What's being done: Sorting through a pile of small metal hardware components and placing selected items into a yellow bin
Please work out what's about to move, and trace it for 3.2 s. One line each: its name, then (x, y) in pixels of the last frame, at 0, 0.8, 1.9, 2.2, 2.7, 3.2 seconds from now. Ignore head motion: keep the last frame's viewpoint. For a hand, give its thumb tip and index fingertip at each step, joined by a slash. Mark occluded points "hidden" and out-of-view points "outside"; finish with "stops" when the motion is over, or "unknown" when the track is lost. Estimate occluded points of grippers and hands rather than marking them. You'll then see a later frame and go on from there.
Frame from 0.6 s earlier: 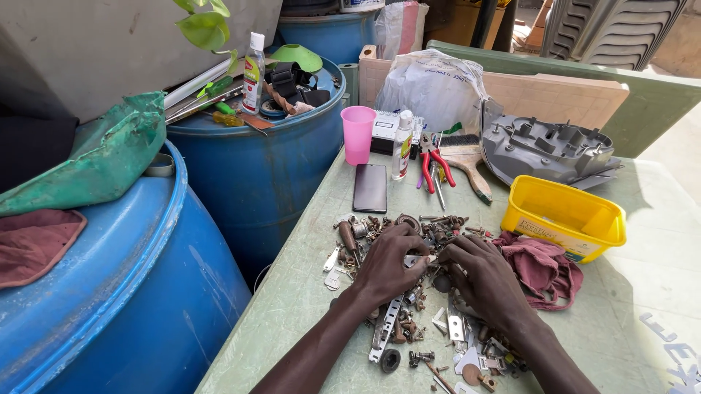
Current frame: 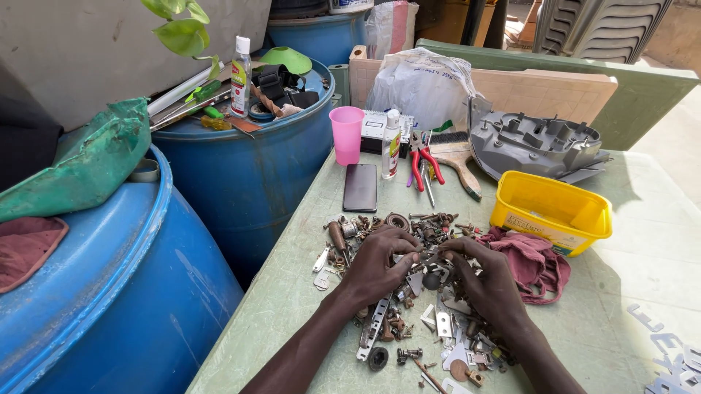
flat silver metal plate: (423, 257) (427, 253) (485, 269) (472, 276) (450, 287) hidden
small silver metal piece: hidden hidden hidden (422, 262) (422, 255) (562, 233)
left hand: (416, 257)/(420, 255) (416, 240)/(413, 255) (425, 282)/(422, 291) (403, 250)/(407, 262) (417, 248)/(418, 255) (428, 270)/(433, 261)
right hand: (448, 254)/(438, 252) (426, 272)/(432, 268) (480, 239)/(472, 250) (427, 273)/(428, 267) (426, 257)/(425, 257) (568, 239)/(572, 250)

